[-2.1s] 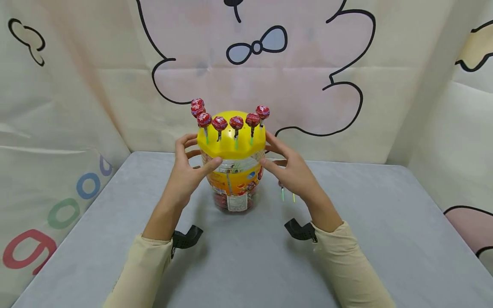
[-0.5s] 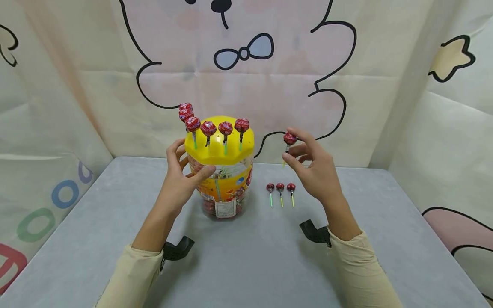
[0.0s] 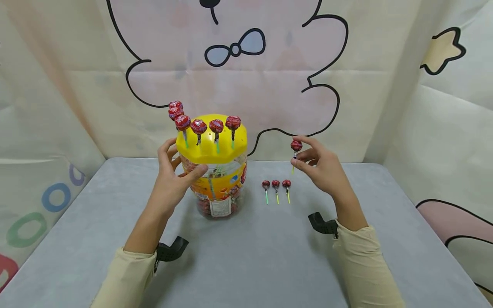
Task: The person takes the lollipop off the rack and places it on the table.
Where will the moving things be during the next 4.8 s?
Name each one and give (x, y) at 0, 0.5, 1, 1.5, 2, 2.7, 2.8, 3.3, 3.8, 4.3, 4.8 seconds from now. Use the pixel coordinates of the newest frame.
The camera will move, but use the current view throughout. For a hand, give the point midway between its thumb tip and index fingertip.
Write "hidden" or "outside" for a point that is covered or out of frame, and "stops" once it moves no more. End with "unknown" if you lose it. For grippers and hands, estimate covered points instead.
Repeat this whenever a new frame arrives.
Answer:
red lollipop with yellow stick: (296, 151) (298, 162) (298, 172) (300, 178) (299, 184) (297, 189) (297, 189) (290, 188) stops
right hand: (297, 150) (299, 160) (300, 170) (302, 177) (302, 184) (301, 188) (301, 188) (303, 184) (255, 165) (247, 166) (246, 160)

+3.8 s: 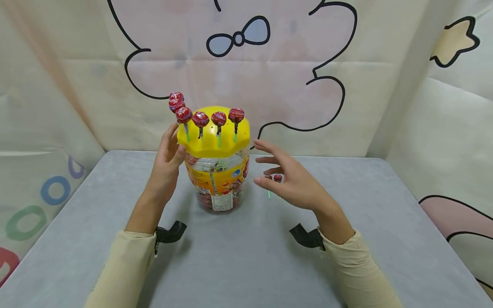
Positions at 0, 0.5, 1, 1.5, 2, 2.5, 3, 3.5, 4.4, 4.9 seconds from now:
red lollipop with green stick: (236, 121) (236, 121) (236, 121) (236, 121) (236, 121) (240, 109) (238, 109) (249, 104) (269, 154) (286, 156)
right hand: (258, 160) (250, 160) (249, 154) (255, 153) (252, 152) (249, 112) (246, 110) (257, 103) (274, 151) (289, 153)

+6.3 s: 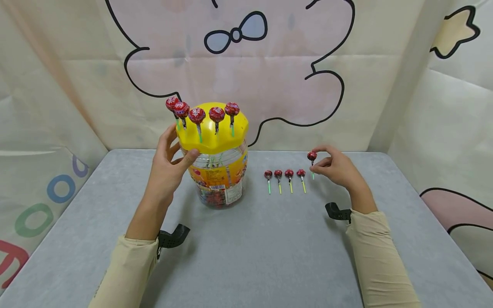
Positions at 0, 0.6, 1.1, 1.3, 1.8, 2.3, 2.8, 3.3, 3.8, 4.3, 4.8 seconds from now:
red lollipop with green stick: (312, 162) (316, 168) (314, 175) (313, 178) (315, 178) (316, 177) (312, 181) stops
right hand: (316, 161) (319, 167) (318, 174) (316, 176) (314, 176) (316, 175) (316, 174) (282, 148) (246, 147) (244, 142) (247, 142)

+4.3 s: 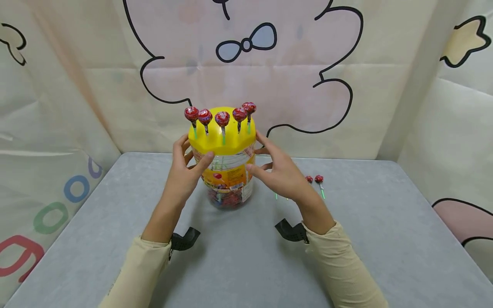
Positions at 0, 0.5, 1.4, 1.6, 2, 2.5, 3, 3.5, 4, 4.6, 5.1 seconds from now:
red lollipop with green stick: (249, 113) (249, 113) (249, 113) (249, 113) (249, 104) (250, 105) (253, 104) (277, 137) (283, 175) (277, 202) (278, 208)
right hand: (252, 147) (256, 147) (260, 131) (261, 113) (254, 108) (254, 107) (259, 103) (282, 137) (285, 177) (280, 203) (281, 210)

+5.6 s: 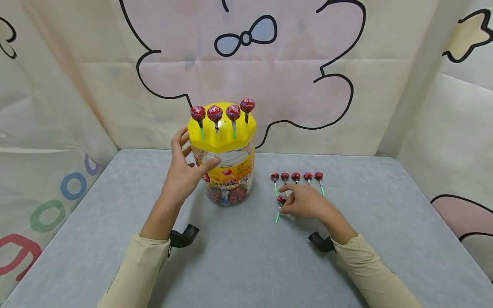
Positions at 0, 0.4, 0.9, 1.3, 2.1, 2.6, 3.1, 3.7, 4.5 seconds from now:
red lollipop with yellow stick: (247, 112) (247, 112) (247, 112) (247, 112) (249, 112) (249, 105) (248, 103) (255, 98) (281, 150)
right hand: (284, 204) (283, 204) (283, 206) (279, 176) (250, 114) (250, 106) (248, 103) (254, 96) (282, 150)

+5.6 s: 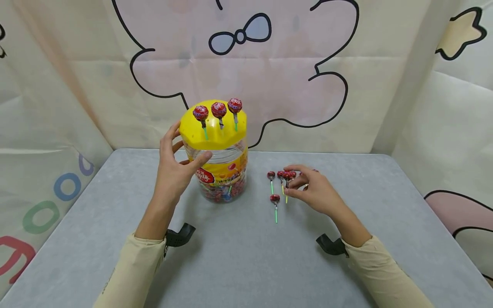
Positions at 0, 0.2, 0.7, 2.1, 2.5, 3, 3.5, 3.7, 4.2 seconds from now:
red lollipop with yellow stick: (287, 182) (286, 187) (286, 194) (286, 204) stops
right hand: (288, 182) (287, 187) (287, 195) (287, 204) stops

